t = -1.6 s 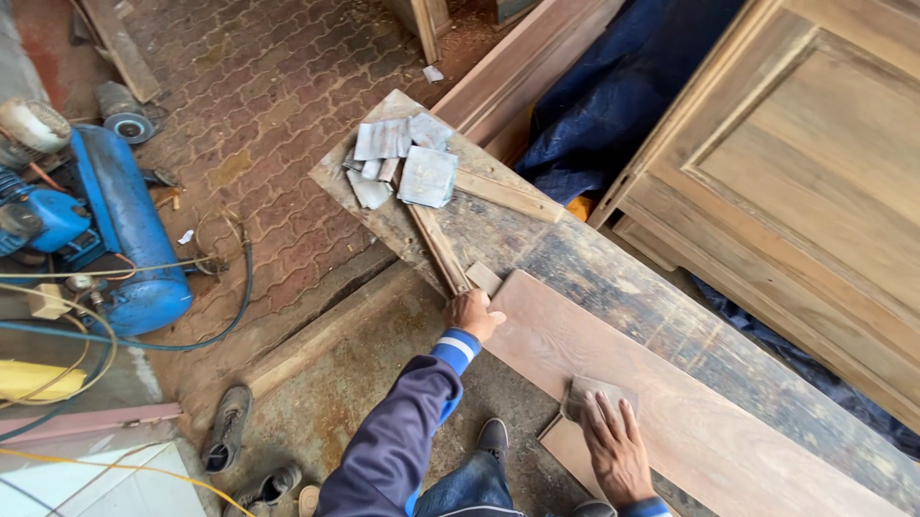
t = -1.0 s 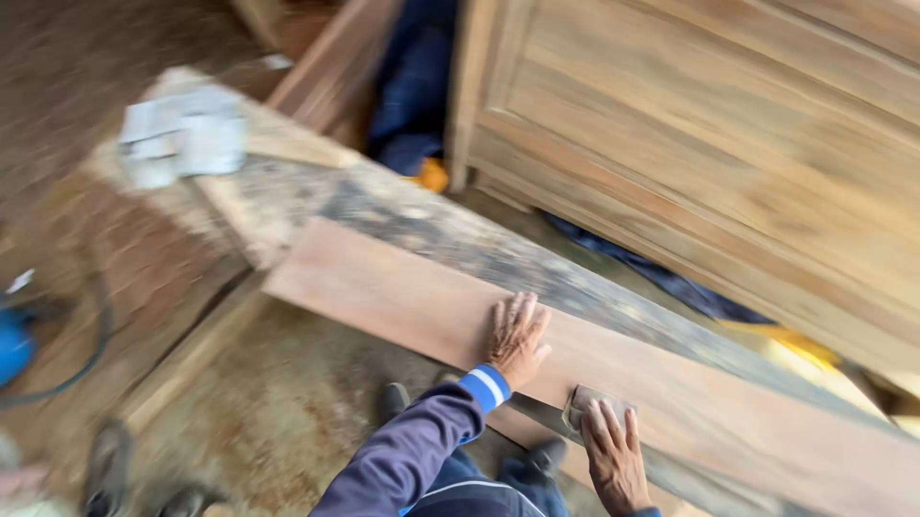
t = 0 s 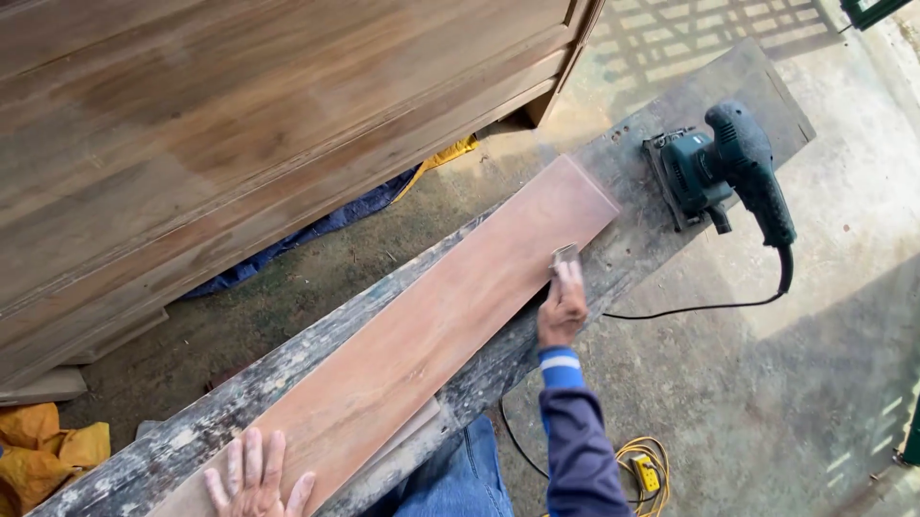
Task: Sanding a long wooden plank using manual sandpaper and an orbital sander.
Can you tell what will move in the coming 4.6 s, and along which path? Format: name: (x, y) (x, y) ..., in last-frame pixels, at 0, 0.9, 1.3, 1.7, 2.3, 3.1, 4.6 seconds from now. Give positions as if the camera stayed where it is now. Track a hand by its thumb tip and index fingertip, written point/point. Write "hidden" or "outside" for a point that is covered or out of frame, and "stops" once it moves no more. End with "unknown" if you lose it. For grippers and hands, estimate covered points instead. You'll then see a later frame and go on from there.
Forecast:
long reddish wooden plank: (381, 359) (443, 309) (416, 329) (382, 368) (360, 401) (309, 462) outside
hand sandpaper block: (565, 261) (574, 244) (545, 267) (555, 264) (503, 331) (585, 259) outside
left hand: (311, 478)/(275, 436) (419, 397)/(375, 344) (420, 390)/(376, 338) (427, 389)/(381, 337) (430, 395)/(386, 342) (429, 396)/(383, 354) outside
right hand: (552, 277)/(556, 263) (570, 264)/(573, 247) (548, 281)/(550, 264) (550, 278)/(549, 259) (510, 348)/(500, 333) (585, 277)/(580, 264) outside

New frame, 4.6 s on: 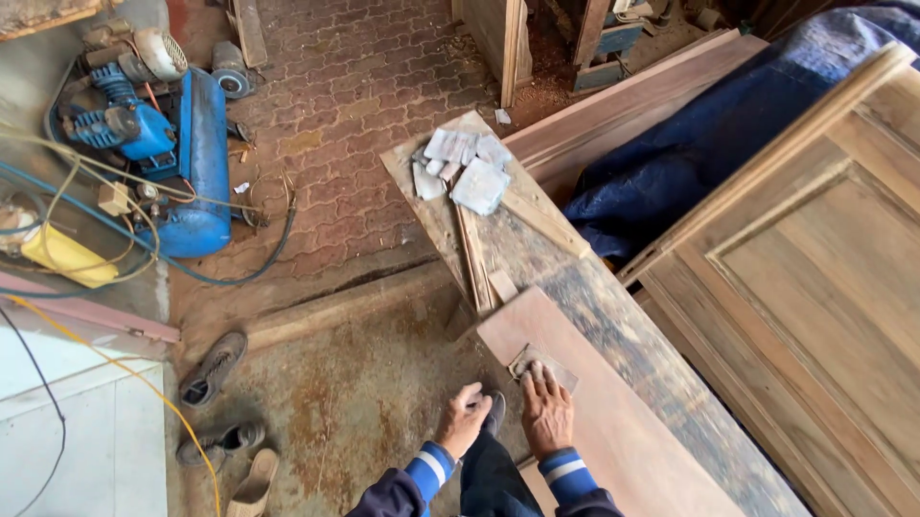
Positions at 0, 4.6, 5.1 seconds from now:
long reddish wooden plank: (618, 431) (482, 114) (512, 70)
right hand: (533, 399)/(529, 371) (490, 140)/(490, 151) (472, 138)/(470, 141)

